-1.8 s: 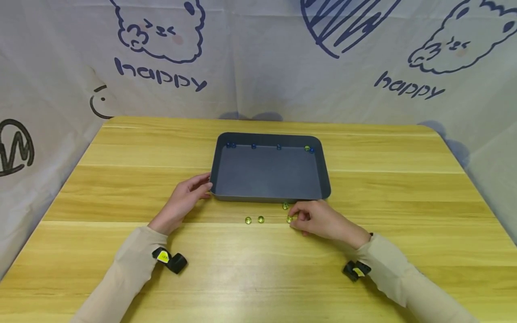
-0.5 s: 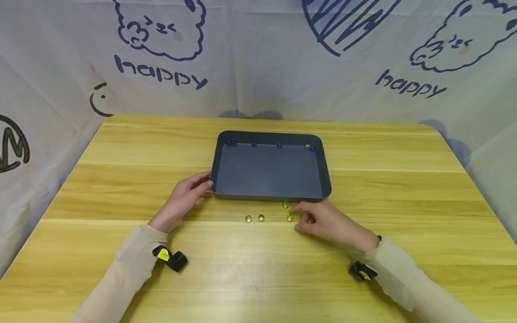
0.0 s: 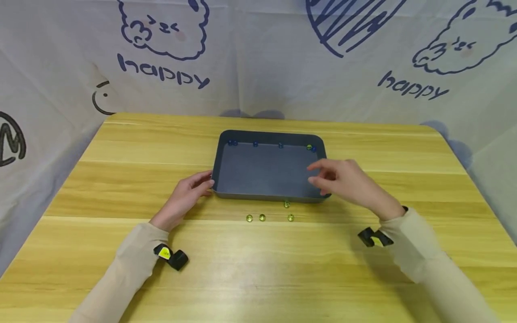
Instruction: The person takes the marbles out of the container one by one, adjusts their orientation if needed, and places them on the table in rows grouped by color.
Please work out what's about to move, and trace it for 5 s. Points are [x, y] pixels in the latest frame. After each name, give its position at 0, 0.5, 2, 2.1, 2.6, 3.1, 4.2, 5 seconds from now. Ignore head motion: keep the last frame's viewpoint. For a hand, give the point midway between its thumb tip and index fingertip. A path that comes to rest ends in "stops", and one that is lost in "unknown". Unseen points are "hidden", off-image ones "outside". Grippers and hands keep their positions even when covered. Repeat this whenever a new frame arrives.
yellow-green glass marble: [309, 146] hidden hidden hidden hidden hidden [293, 142] [300, 143]
right hand: [303, 177] [304, 144] [305, 150] [304, 150] [304, 149] [306, 148] [289, 143] [295, 145]

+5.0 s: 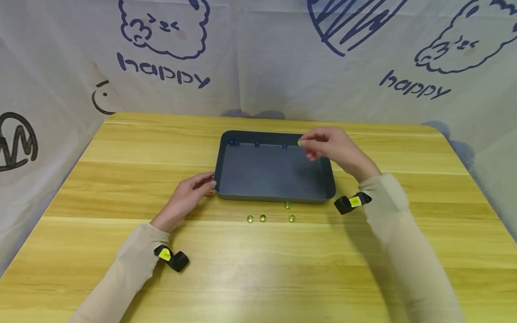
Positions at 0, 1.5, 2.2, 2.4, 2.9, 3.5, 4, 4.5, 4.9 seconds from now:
yellow-green glass marble: [301, 143] [312, 188] [308, 209] [308, 212] [308, 214] [308, 219] stops
right hand: [296, 144] [308, 188] [305, 208] [305, 209] [305, 212] [306, 216] stops

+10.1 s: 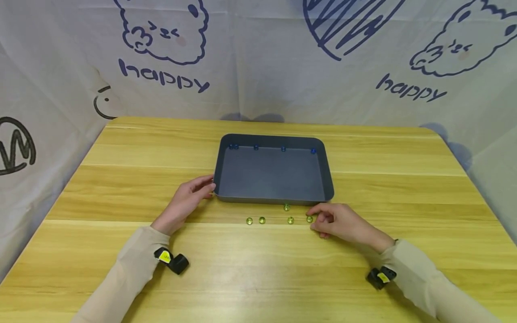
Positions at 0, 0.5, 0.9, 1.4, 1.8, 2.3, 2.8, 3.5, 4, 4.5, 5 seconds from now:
right hand: [305, 219] [305, 219] [307, 217] [304, 196] [291, 159] [268, 129] [260, 130] [260, 141] [256, 144] [253, 147] [252, 152]

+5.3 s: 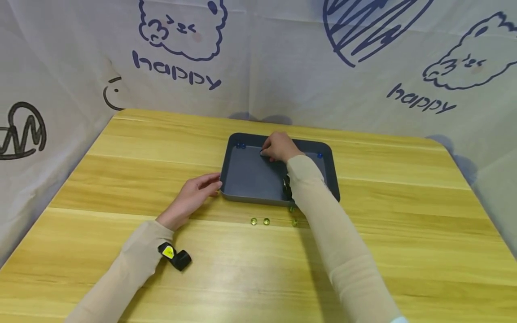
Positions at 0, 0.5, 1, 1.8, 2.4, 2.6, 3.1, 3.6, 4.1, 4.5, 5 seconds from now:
blue glass marble: [262, 153] [261, 146] [262, 135] [262, 136] [270, 170] [271, 179] [256, 221] [252, 234] [255, 237] stops
right hand: [260, 153] [258, 149] [258, 137] [259, 140] [268, 174] [270, 183] [255, 218] [250, 231] [251, 237] stops

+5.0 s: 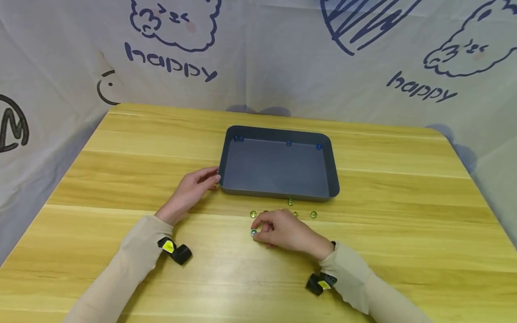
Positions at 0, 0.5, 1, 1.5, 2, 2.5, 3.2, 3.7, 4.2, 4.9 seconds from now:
right hand: [251, 231] [252, 232] [253, 230] [264, 222] [262, 190] [274, 141] [285, 121] [286, 130] [287, 138] [287, 142]

